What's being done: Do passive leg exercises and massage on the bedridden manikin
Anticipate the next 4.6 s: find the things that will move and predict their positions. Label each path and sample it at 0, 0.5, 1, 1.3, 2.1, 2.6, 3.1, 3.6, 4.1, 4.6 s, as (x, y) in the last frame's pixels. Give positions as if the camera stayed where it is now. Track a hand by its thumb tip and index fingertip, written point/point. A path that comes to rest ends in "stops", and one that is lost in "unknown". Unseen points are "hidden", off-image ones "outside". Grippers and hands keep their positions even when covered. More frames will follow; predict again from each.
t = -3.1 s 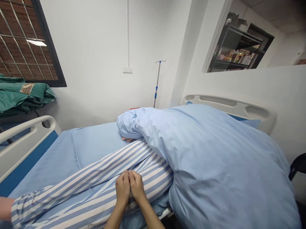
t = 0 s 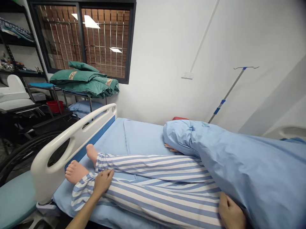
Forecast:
right hand: (220, 194)/(216, 199) (144, 172)/(144, 183) (102, 166)/(97, 175) (105, 168)/(102, 177) (108, 168)/(105, 177) (113, 167)/(109, 175) (114, 170)/(110, 176) (119, 168)/(115, 175) (121, 170)/(116, 176) (126, 168)/(122, 177)

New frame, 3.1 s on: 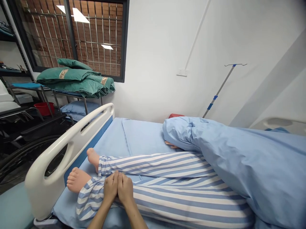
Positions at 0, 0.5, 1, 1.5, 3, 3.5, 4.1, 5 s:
left hand: (118, 173)/(120, 178) (124, 172)/(126, 178) (125, 173)/(127, 178) (129, 174)/(131, 178) (149, 175)/(151, 183) (151, 178)/(152, 187) (159, 179)/(161, 186) (171, 183)/(172, 191)
right hand: (119, 173)/(116, 180) (125, 171)/(121, 179) (127, 173)/(122, 180) (132, 170)/(129, 180) (152, 174)/(149, 182) (157, 177)/(153, 186) (164, 176)/(160, 185) (178, 181)/(173, 189)

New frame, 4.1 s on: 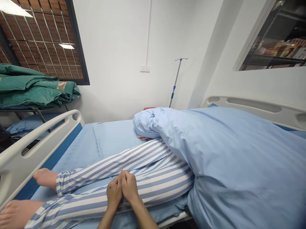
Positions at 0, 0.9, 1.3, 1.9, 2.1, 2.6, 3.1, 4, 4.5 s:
left hand: (120, 175)/(124, 181) (132, 175)/(134, 181) (139, 171)/(142, 177) (144, 170)/(146, 178) (146, 169)/(148, 177) (150, 168)/(152, 177) (155, 169)/(156, 178) (168, 158)/(169, 167) (171, 162)/(173, 171)
right hand: (123, 171)/(121, 181) (135, 171)/(133, 179) (143, 166)/(140, 176) (147, 169)/(143, 176) (150, 167)/(146, 175) (154, 166)/(151, 174) (158, 164)/(157, 172) (172, 161)/(168, 168) (177, 158)/(175, 166)

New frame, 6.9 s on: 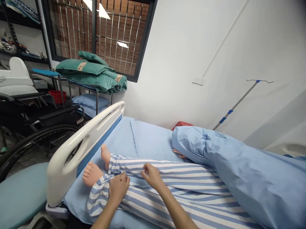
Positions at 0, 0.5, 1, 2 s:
manikin leg in striped pajamas: (155, 170) (150, 169) (155, 169) (172, 147)
right hand: (144, 172)/(144, 171) (106, 170)/(109, 157) (112, 170)/(114, 158) (156, 120)/(152, 109)

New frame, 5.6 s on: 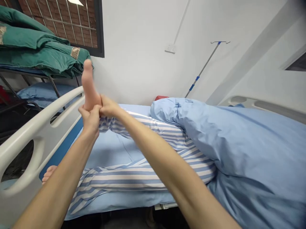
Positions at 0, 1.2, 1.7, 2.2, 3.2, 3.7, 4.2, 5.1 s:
manikin leg in striped pajamas: (141, 127) (139, 134) (138, 146) (137, 145) (134, 144) stops
manikin leg in striped pajamas: (134, 177) (134, 177) (134, 177) (134, 177) (143, 179) (138, 178) (141, 175) (213, 173)
right hand: (97, 111)/(96, 102) (79, 126)/(86, 118) (82, 152)/(87, 144) (86, 151)/(86, 145) (61, 190)/(69, 175) (81, 194)/(84, 171) (66, 187)/(77, 161) (78, 152)/(88, 125)

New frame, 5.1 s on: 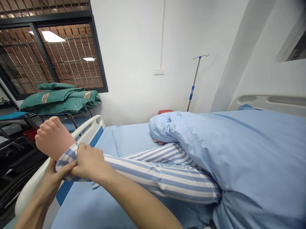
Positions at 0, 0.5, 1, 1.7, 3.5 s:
manikin leg in striped pajamas: (143, 177) (129, 193) (130, 195) (136, 173) (127, 180)
right hand: (72, 168)/(80, 152) (82, 204)/(85, 188) (81, 209)/(86, 191) (76, 146)/(87, 130) (69, 177)/(79, 158)

